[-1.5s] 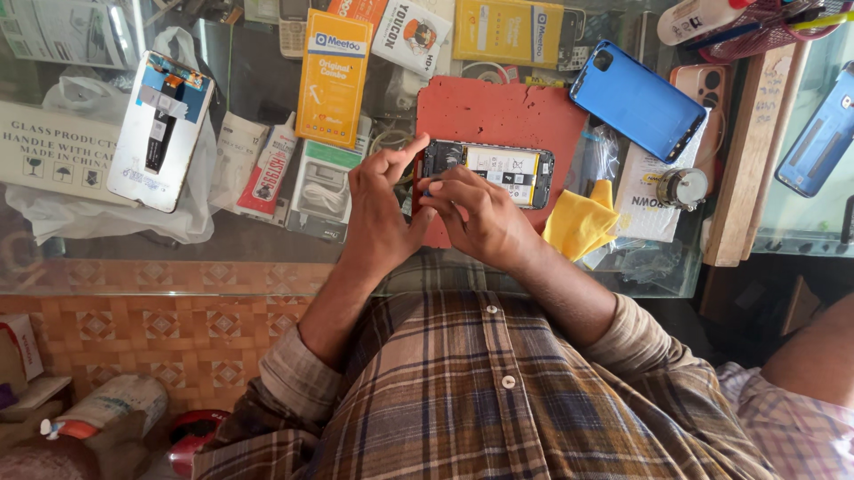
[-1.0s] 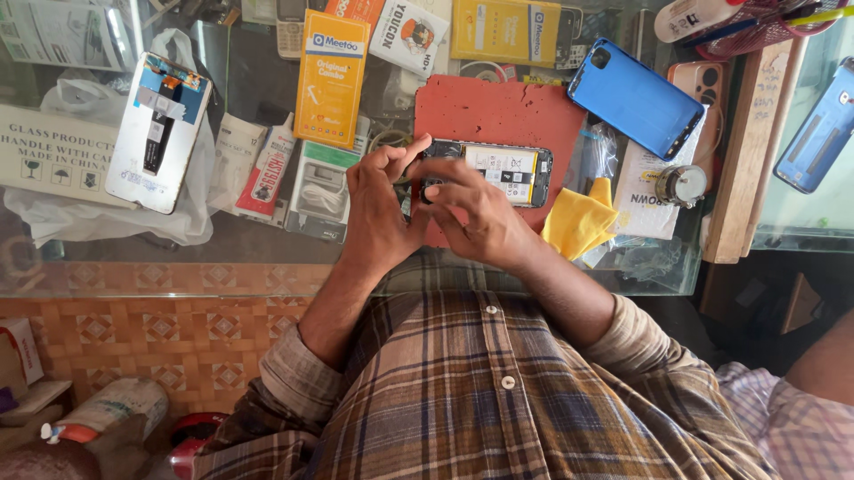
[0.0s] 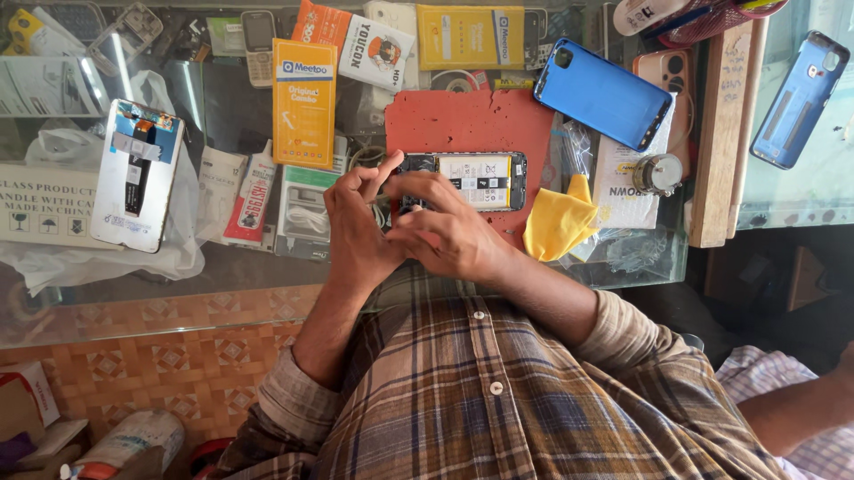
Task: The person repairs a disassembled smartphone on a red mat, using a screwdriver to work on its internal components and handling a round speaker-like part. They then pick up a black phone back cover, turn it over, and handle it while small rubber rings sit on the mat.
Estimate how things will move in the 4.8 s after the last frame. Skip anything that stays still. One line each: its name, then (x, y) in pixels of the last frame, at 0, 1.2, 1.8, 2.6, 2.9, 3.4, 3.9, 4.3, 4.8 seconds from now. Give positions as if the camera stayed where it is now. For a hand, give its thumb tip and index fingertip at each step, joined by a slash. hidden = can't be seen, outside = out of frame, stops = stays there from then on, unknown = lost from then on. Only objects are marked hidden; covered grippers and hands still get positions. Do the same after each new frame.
blue precision screwdriver: hidden (597, 178) (588, 210) (533, 221) (506, 215) (451, 191) hidden hidden hidden
left hand: (410, 213)/(376, 176) (447, 114)/(443, 105) (492, 211)/(463, 171) (467, 217)/(428, 198) (457, 212)/(417, 196) (410, 206)/(403, 177) (418, 203)/(413, 178) (445, 214)/(437, 155) (449, 204)/(435, 149)
right hand: (403, 238)/(409, 220) (561, 195)/(634, 160) (554, 224)/(646, 205) (516, 229)/(569, 228) (488, 226)/(540, 226) (452, 199)/(464, 186) (443, 207)/(441, 194) (452, 231)/(460, 199) (439, 220)/(458, 193)

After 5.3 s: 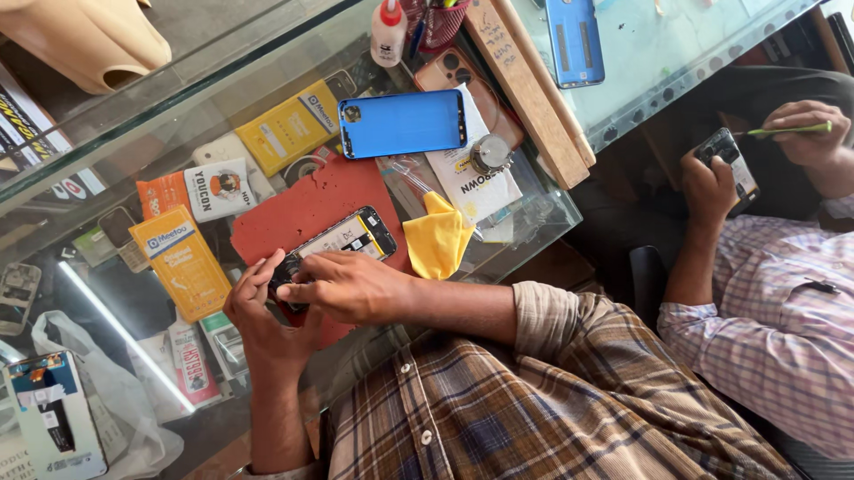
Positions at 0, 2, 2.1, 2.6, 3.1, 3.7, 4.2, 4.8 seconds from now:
disassembled black smartphone: (334, 253) (333, 258) (332, 259) (345, 260) (352, 254) stops
blue precision screwdriver: hidden outside outside (324, 211) (388, 159) (423, 216) (369, 309) (351, 328)
left hand: (323, 293)/(270, 271) (332, 276)/(275, 251) (328, 279)/(277, 253) (319, 298)/(284, 272) (317, 223)/(314, 228) (300, 256)/(289, 256) (327, 329)/(280, 340) (326, 330)/(283, 346)
right hand: (310, 300)/(277, 289) outside outside (342, 204)/(323, 205) (398, 178)/(378, 169) (418, 226)/(454, 189) (366, 320)/(403, 301) (353, 336)/(377, 324)

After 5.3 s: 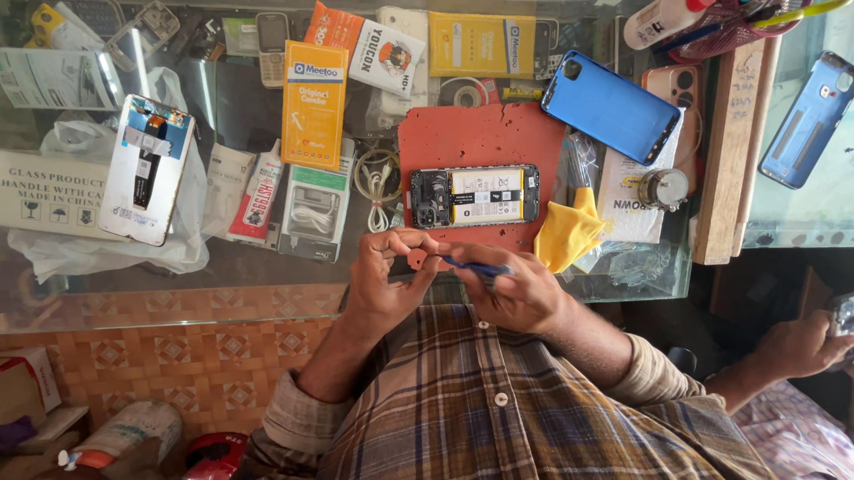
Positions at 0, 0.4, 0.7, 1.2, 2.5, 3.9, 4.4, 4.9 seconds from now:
blue precision screwdriver: (475, 267) (486, 274) (479, 271) (435, 166) (437, 180) (689, 232) (560, 330) (616, 308)
left hand: (435, 254)/(403, 245) (439, 257)/(400, 250) (438, 258)/(400, 248) (394, 187)/(382, 163) (435, 230)/(390, 166) (510, 156)/(505, 157) (520, 152)/(510, 150) (518, 152)/(510, 150)
right hand: (463, 270)/(502, 269) (471, 276)/(519, 283) (464, 272)/(504, 278) (440, 173)/(450, 165) (411, 187)/(436, 149) (667, 232)/(748, 235) (550, 329)/(555, 308) (600, 301)/(644, 318)

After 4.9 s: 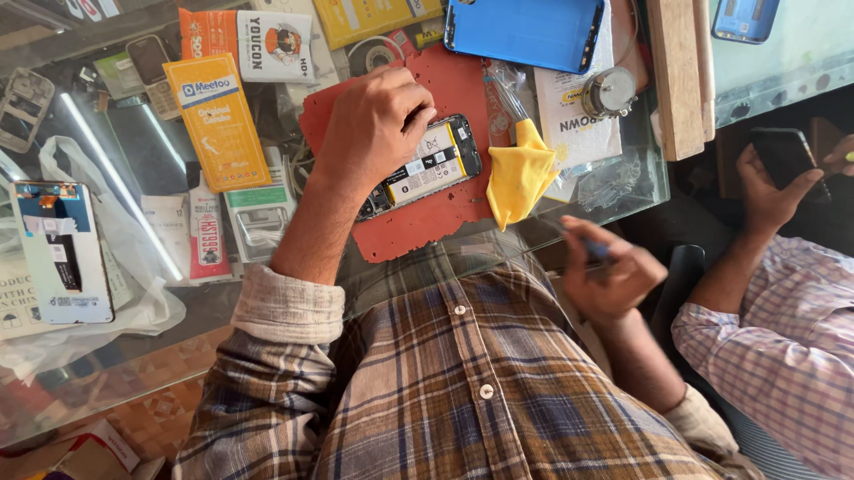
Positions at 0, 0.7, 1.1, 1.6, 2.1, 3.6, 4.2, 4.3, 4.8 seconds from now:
blue precision screwdriver: (584, 241) (545, 252) (585, 233) (601, 211) (601, 199) (446, 250) (390, 229) (370, 198) (364, 195)
left hand: (431, 108)/(422, 109) (432, 108)/(421, 109) (430, 110)/(419, 111) (424, 110)/(419, 109) (404, 92)/(408, 86) (389, 249)/(344, 248) (365, 226)/(328, 220) (342, 223)/(319, 203) (336, 236)/(323, 200)
right hand: (568, 239)/(614, 246) (531, 255)/(573, 250) (565, 233)/(614, 234) (583, 213)/(640, 200) (576, 203)/(639, 187) (435, 265)/(491, 252) (387, 231)/(400, 230) (375, 208)/(377, 201) (374, 201)/(366, 195)

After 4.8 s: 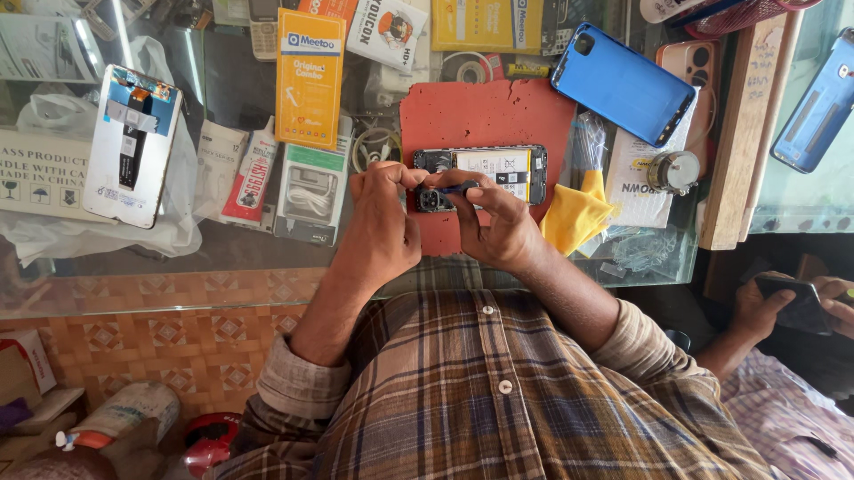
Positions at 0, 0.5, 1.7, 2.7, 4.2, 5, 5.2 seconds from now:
disassembled black smartphone: (480, 177) (480, 177) (480, 177) (480, 177) (463, 180) (448, 205) (470, 212)
blue precision screwdriver: (454, 188) (459, 157) (457, 185) (454, 185) (614, 139) stops
left hand: (400, 217)/(409, 181) (381, 200)/(387, 152) (407, 210)/(406, 177) (437, 212)/(405, 154) (454, 219)/(412, 155) (443, 200)/(436, 184) (461, 219)/(453, 201)
right hand: (453, 197)/(466, 188) (453, 166)/(487, 163) (441, 193)/(468, 184) (434, 191)/(467, 174) (512, 217)/(517, 169) (514, 202)/(520, 179) (529, 207)/(538, 198)

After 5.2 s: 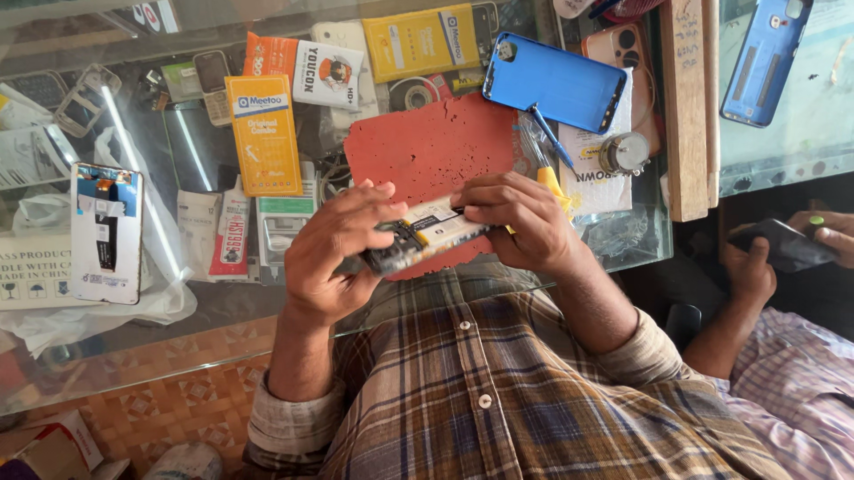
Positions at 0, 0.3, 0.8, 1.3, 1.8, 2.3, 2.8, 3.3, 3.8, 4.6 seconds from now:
disassembled black smartphone: (430, 232) (429, 240) (426, 253) (423, 194) (435, 212) (412, 201) (445, 267) (451, 260) (426, 227) (431, 220)
yellow cleaning cloth: (555, 193) (555, 193) (555, 193) (555, 193) (555, 193) (555, 193) (555, 193) (555, 193) (568, 198) (595, 184)
left hand: (398, 247)/(383, 233) (417, 244)/(411, 222) (420, 244)/(418, 231) (421, 243)/(389, 150) (389, 219)/(444, 179) (392, 223)/(385, 172) (448, 303)/(450, 241) (460, 263)/(472, 255) (435, 216)/(454, 207) (422, 202)/(452, 197)
right hand: (472, 220)/(473, 212) (468, 244)/(463, 219) (472, 253)/(448, 235) (459, 227)/(469, 220) (432, 280)/(425, 182) (443, 242)/(446, 210) (472, 269)/(450, 251) (469, 238)/(471, 216) (583, 216)/(584, 204) (549, 165)/(581, 128)

